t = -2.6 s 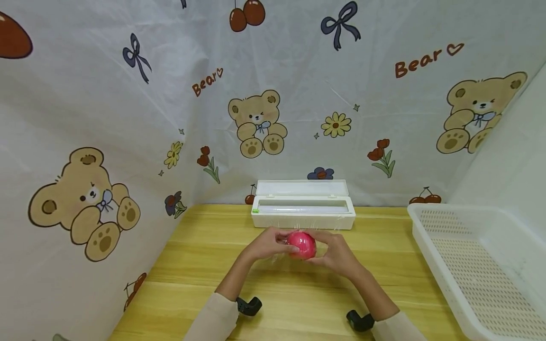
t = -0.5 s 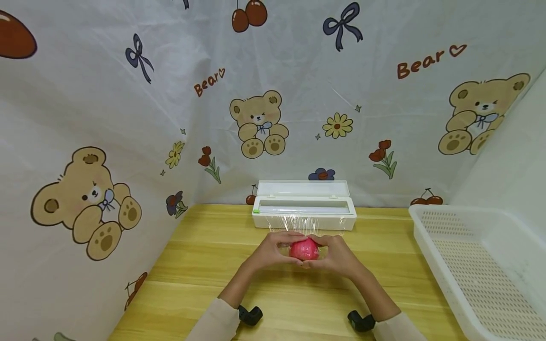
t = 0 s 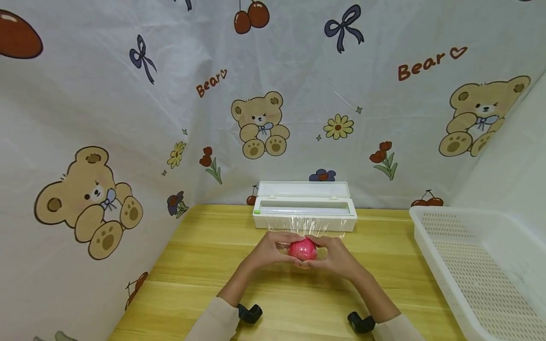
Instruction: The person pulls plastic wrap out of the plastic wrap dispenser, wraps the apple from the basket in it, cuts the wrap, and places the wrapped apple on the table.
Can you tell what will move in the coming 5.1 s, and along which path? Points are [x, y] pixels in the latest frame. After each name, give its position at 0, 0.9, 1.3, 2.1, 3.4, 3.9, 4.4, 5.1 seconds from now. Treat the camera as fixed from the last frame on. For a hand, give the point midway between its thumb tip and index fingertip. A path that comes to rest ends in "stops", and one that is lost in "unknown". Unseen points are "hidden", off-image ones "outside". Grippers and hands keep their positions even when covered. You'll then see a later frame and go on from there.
left hand: [305, 252] [306, 248] [307, 245] [304, 238] [306, 240] [302, 238] [301, 237] [305, 252]

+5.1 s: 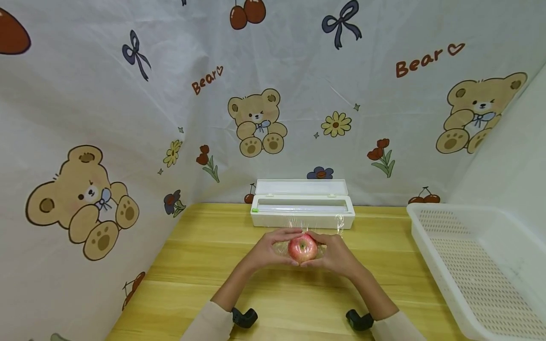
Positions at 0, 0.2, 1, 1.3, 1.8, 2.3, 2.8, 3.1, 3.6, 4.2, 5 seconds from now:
left hand: [304, 250] [304, 251] [306, 253] [306, 253] [307, 254] [306, 256] [306, 254] [305, 251] [304, 243] stops

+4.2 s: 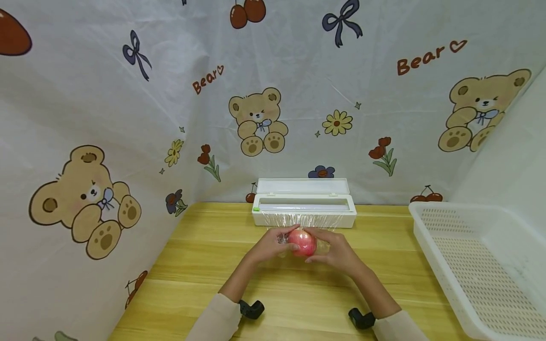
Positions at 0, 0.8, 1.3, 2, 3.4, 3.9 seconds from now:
left hand: [303, 236] [305, 238] [305, 239] [306, 248] stops

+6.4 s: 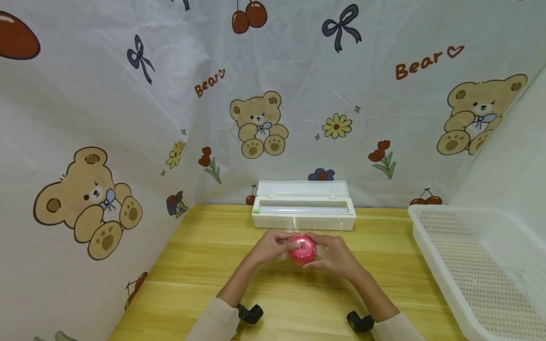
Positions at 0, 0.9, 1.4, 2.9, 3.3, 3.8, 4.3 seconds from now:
left hand: [303, 241] [302, 240] [305, 248] [307, 253] [305, 249] [303, 246] [303, 244]

